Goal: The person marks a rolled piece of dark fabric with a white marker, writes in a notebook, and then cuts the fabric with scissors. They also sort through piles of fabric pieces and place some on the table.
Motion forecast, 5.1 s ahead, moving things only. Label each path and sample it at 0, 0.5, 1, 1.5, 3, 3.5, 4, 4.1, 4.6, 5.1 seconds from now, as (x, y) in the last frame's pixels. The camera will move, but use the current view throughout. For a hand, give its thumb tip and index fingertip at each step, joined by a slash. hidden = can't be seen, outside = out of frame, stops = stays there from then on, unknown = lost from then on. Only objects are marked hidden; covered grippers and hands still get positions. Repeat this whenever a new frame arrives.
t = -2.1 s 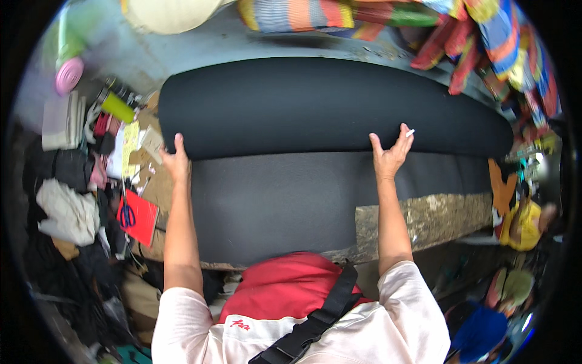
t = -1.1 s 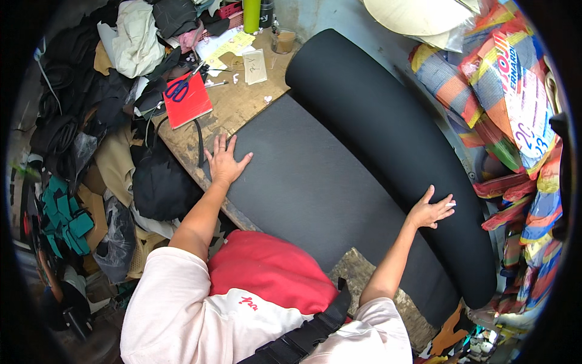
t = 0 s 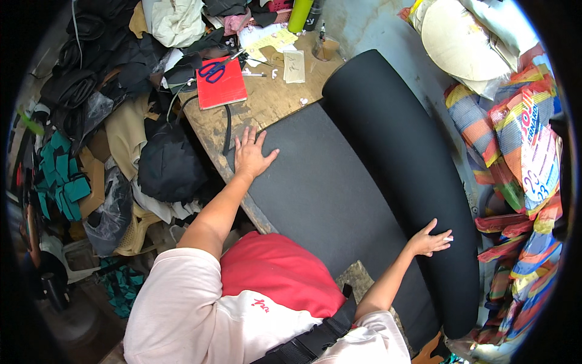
white marker: (448, 238) (336, 187) (323, 181) (328, 182) (326, 184) (326, 184) (326, 184) (326, 184) (322, 181) (331, 204)
left hand: (276, 151)/(263, 131) (276, 152)/(262, 133) (275, 155)/(263, 135) (259, 158)/(260, 140) (243, 150)/(247, 143) (241, 145)/(244, 139) (243, 144)/(243, 135) (244, 144)/(243, 135) (246, 144)/(244, 134) (250, 138)/(253, 122)
right hand: (436, 218)/(451, 230) (325, 198)/(330, 185) (315, 197)/(320, 185) (317, 201)/(327, 188) (136, 214)/(150, 172) unknown

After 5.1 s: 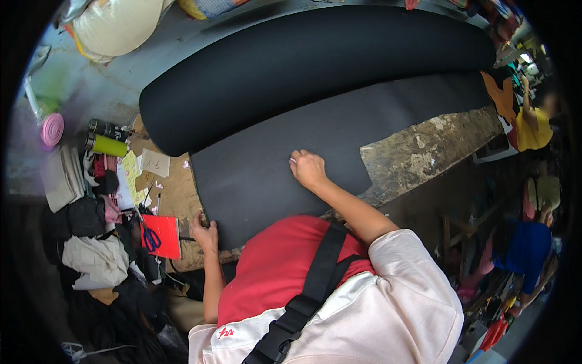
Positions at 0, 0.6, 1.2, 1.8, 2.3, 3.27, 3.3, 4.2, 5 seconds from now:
roll of dark fabric: (309, 59) (309, 59) (315, 46) (285, 49) (280, 64) stops
white marker: (293, 160) (356, 118) (310, 42) (322, 35) (250, 132) (156, 176) (155, 171) (174, 190) hidden
red notebook: (160, 237) (160, 237) (160, 237) (160, 237) (160, 234) (144, 211) (143, 207) (146, 180) (138, 155)
left hand: (214, 219)/(201, 213) (217, 184)/(197, 175) (216, 193)/(197, 188) (228, 198)/(210, 188) (192, 232)/(175, 227) (178, 251)/(167, 239) (178, 248)/(166, 238) (162, 214)/(154, 210) (179, 225)/(171, 223)
right hand: (290, 161)/(295, 159) (352, 128)/(351, 119) (289, 71)/(303, 39) (297, 59)/(312, 31) (236, 138)/(241, 120) (150, 194)/(150, 177) (147, 187)/(149, 169) (178, 207)/(171, 192) (159, 145)/(164, 147)

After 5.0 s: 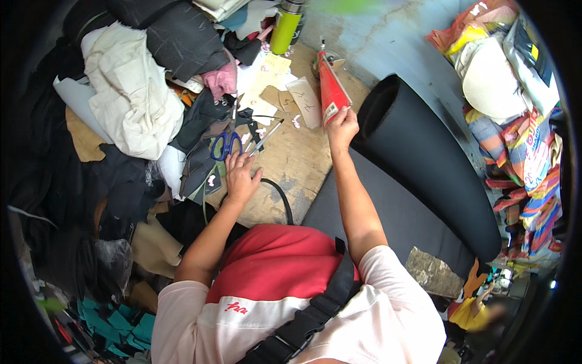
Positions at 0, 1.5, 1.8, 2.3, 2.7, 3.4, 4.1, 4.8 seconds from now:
red notebook: (332, 91) (241, 95) (253, 108) (245, 121) (242, 132) (190, 100) (282, 113) (282, 113)
pale cardboard template with writing: (306, 101) (287, 105) (294, 97) (310, 110) (326, 101) (333, 110) stops
small rounded cardboard template: hidden hidden hidden hidden hidden (272, 102) (326, 214) (317, 230)
left hand: (260, 168)/(253, 157) (226, 110)/(216, 103) (229, 117)/(212, 97) (216, 132)/(215, 128) (212, 140)/(209, 129) (197, 122)/(216, 112) (293, 184)/(295, 174) (311, 244)/(319, 239)
right hand: (343, 107)/(340, 111) (289, 118)/(307, 120) (292, 119)/(295, 118) (307, 117)/(313, 118) (318, 119)/(328, 112) (283, 112)/(289, 106) (339, 217)/(340, 213) (341, 228)/(344, 216)

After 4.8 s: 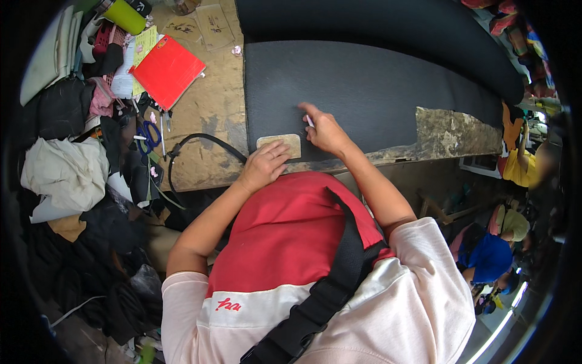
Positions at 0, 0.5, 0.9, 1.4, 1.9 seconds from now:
white marker: (309, 121) (284, 131) (260, 141) (285, 146) (310, 151)
small rounded cardboard template: (279, 147) (277, 150) (268, 152) (277, 150) (274, 123)
left hand: (283, 165)/(287, 155) (280, 164)/(287, 157) (278, 166)/(286, 159) (279, 164)/(286, 158) (277, 141)/(286, 129)
right hand: (306, 128)/(301, 114) (286, 135)/(285, 128) (265, 142)/(263, 138) (303, 164)/(306, 160) (306, 155)/(306, 151)

